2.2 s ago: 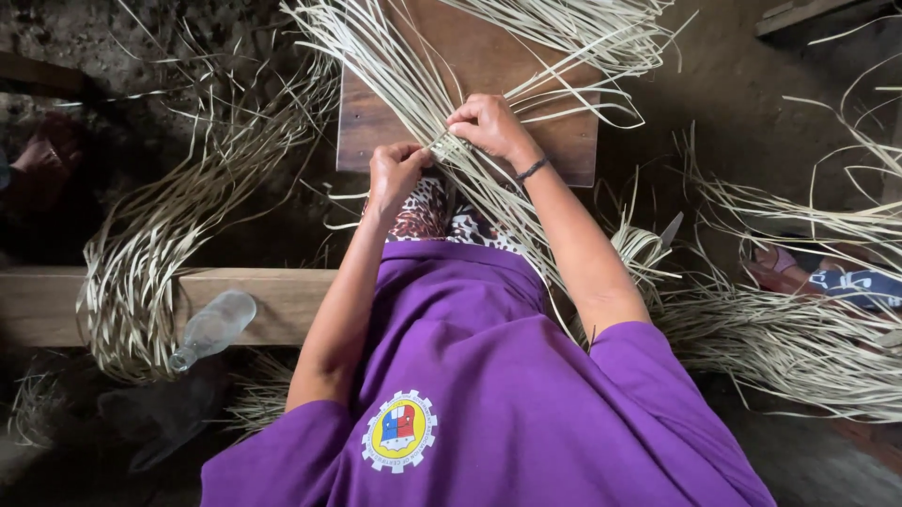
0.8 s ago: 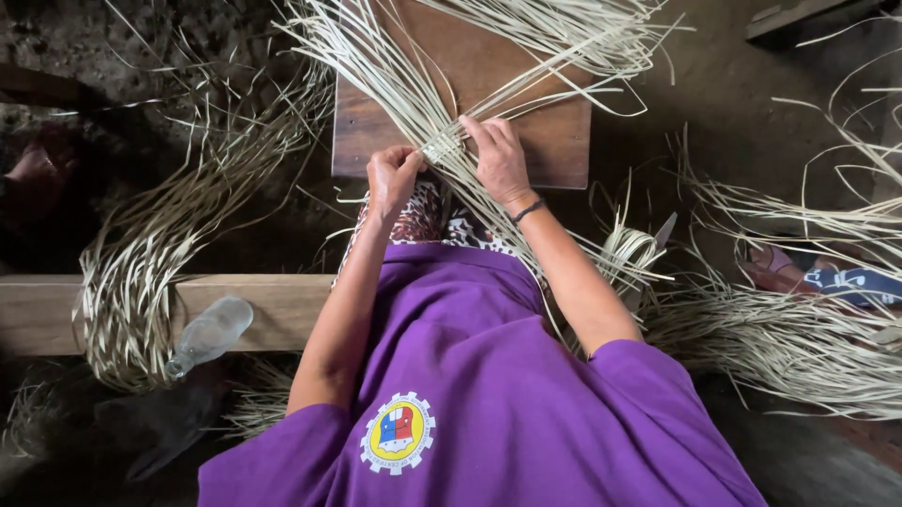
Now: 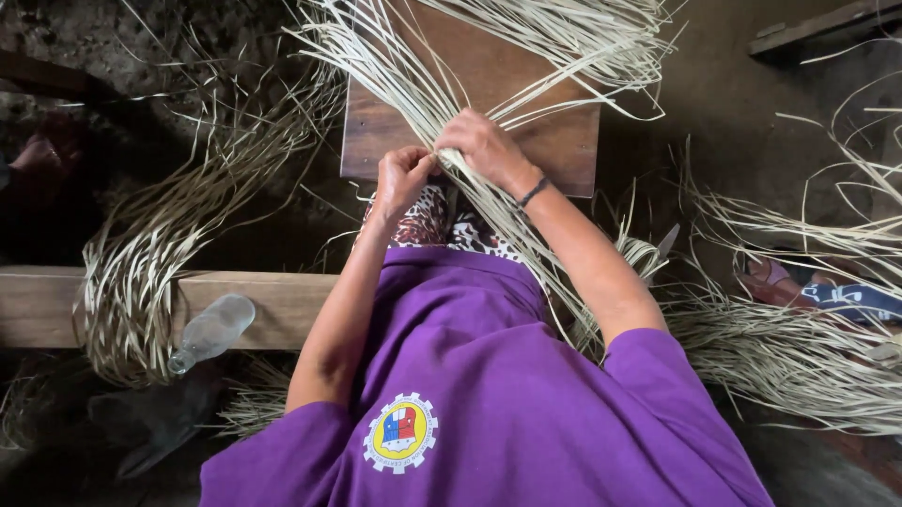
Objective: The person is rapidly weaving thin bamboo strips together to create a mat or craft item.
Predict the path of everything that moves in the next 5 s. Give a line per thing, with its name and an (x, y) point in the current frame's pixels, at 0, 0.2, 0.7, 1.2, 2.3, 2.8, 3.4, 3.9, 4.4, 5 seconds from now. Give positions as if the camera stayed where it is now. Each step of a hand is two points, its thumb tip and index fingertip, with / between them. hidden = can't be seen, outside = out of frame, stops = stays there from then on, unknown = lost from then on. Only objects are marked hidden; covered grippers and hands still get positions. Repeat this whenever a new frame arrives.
left hand: (433, 161)/(439, 164) (435, 160)/(440, 161) (430, 160)/(433, 156) (437, 155)/(440, 145) (439, 151)/(446, 152) (443, 148)/(446, 157) (440, 153)/(443, 159) (445, 149)/(446, 151) (452, 151)/(452, 146) (444, 153)/(447, 143)
right hand: (454, 140)/(437, 149) (435, 133)/(436, 145) (435, 139)/(442, 137) (430, 136)/(438, 135) (436, 137)/(436, 133) (443, 136)/(443, 134) (469, 129)/(459, 143) (457, 140)/(453, 143) (458, 131)/(459, 125) (464, 139)/(461, 136)

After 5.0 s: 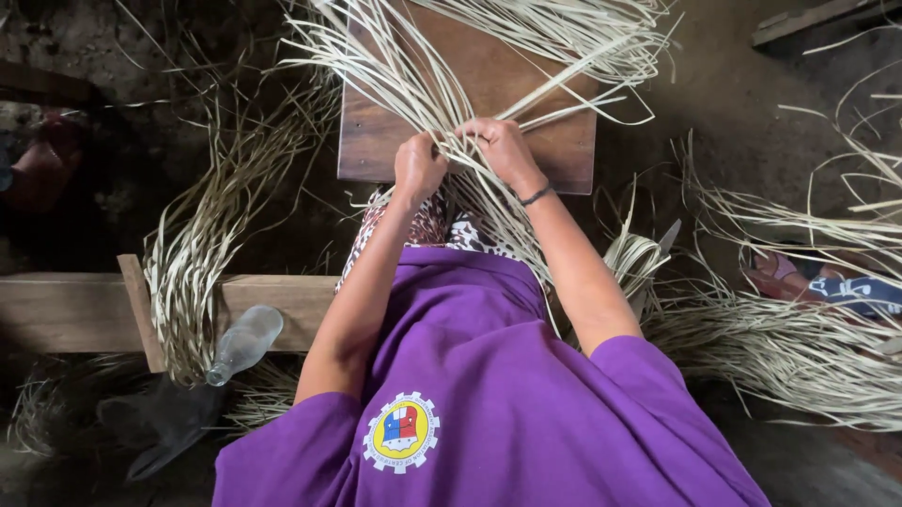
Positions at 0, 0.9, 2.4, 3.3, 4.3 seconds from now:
left hand: (443, 153)/(446, 144) (447, 153)/(440, 151) (452, 147)/(452, 138) (379, 118)/(371, 134) (433, 153)/(430, 161)
right hand: (462, 140)/(459, 136) (457, 197)/(470, 192) (430, 231)/(443, 227) (470, 180)/(476, 180) (679, 137)/(661, 148)

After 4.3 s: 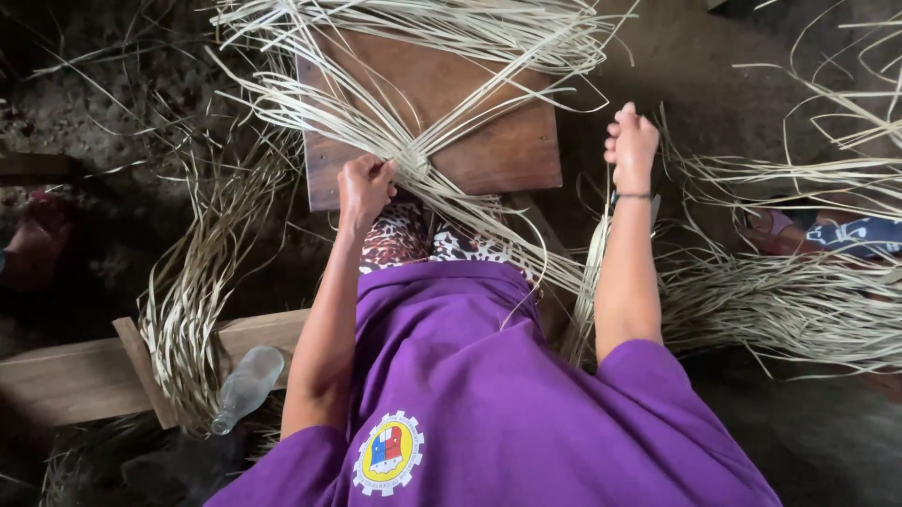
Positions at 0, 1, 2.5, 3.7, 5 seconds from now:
thin pale bamboo strip: (609, 176) (533, 161) (432, 148) (434, 155) hidden
left hand: (392, 165)/(391, 173) (452, 184)/(449, 182) (174, 129)/(162, 128) (210, 63)/(219, 65) (385, 167)/(388, 171)
right hand: (631, 104)/(617, 118) (573, 161)/(563, 155) (608, 160)/(608, 153) (558, 218)/(554, 212) (404, 148)/(408, 148)

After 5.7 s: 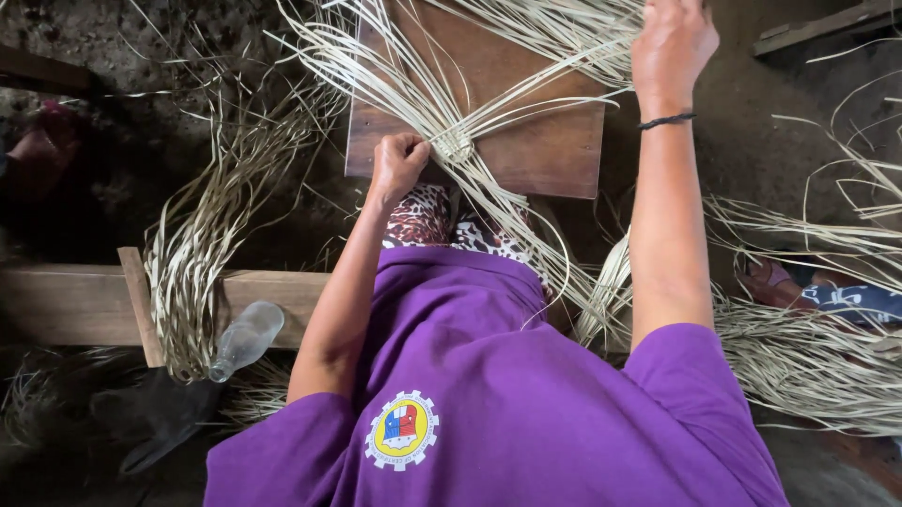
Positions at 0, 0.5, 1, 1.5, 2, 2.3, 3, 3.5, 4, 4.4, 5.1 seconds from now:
left hand: (424, 148)/(428, 151) (428, 148)/(433, 149) (433, 154)/(437, 153) (434, 155)/(439, 153) (431, 154)/(429, 149) (432, 147)/(439, 147) (445, 138)/(446, 138) (446, 137)/(446, 142) (447, 143)/(449, 147) (445, 139)/(448, 146) (454, 134)/(449, 139)
right hand: (656, 8)/outside (474, 154)/(458, 120) (450, 98)/(449, 97) (440, 138)/(437, 134) (441, 129)/(442, 128) (436, 130)/(438, 130) (455, 140)/(445, 145) (440, 140)/(450, 132) (449, 127)/(450, 126) (462, 142)/(454, 145) (460, 135)/(460, 136)

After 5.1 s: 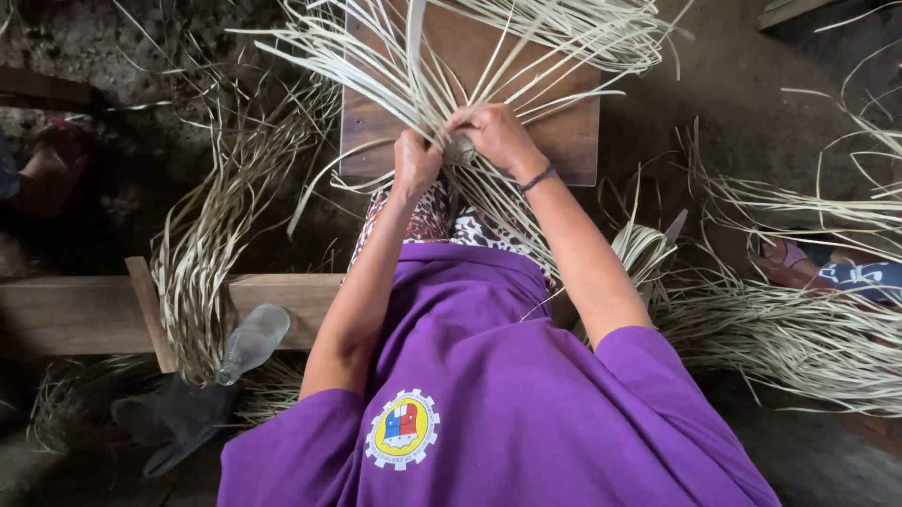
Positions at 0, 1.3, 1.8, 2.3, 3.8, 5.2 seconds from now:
left hand: (449, 132)/(445, 138) (447, 136)/(442, 145) (433, 119)/(436, 144) (445, 135)/(437, 145) (462, 146)/(434, 104) (451, 141)/(450, 134)
right hand: (455, 133)/(456, 134) (440, 160)/(438, 155) (434, 169)/(427, 149) (628, 196)/(645, 193) (459, 172)/(456, 159) (576, 21)/(575, 30)

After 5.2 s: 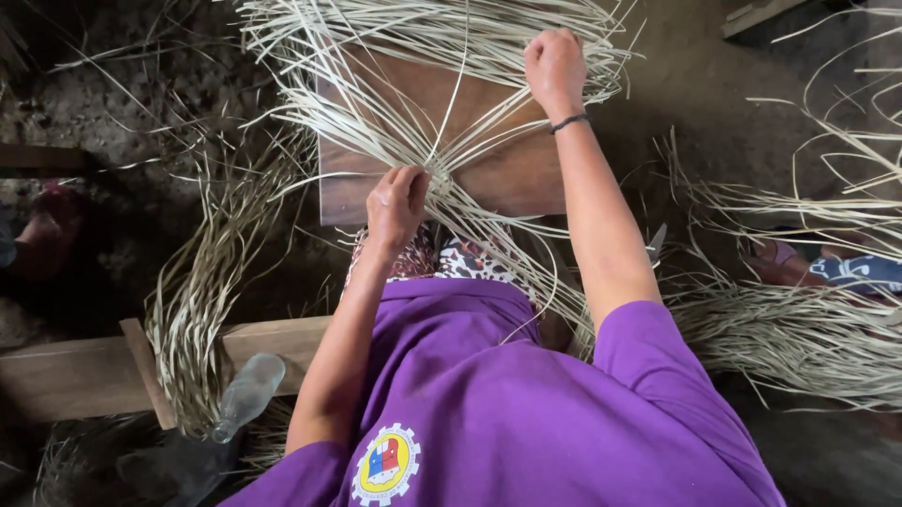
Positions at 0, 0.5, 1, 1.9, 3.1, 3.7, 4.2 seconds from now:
thin pale bamboo strip: (533, 48) (706, 68) (540, 123) (384, 203) hidden hidden hidden
left hand: (424, 180)/(422, 174) (437, 192)/(437, 173) (497, 242)/(496, 221) (166, 240)/(165, 238) (397, 182)/(407, 193) (404, 179)/(407, 183) (404, 186)/(410, 187)
right hand: (535, 49)/(535, 58) (778, 115)/(754, 97) (511, 199)/(496, 189) (500, 154)/(497, 157) (420, 155)/(420, 159) (440, 167)/(427, 151) (435, 166)/(418, 168)

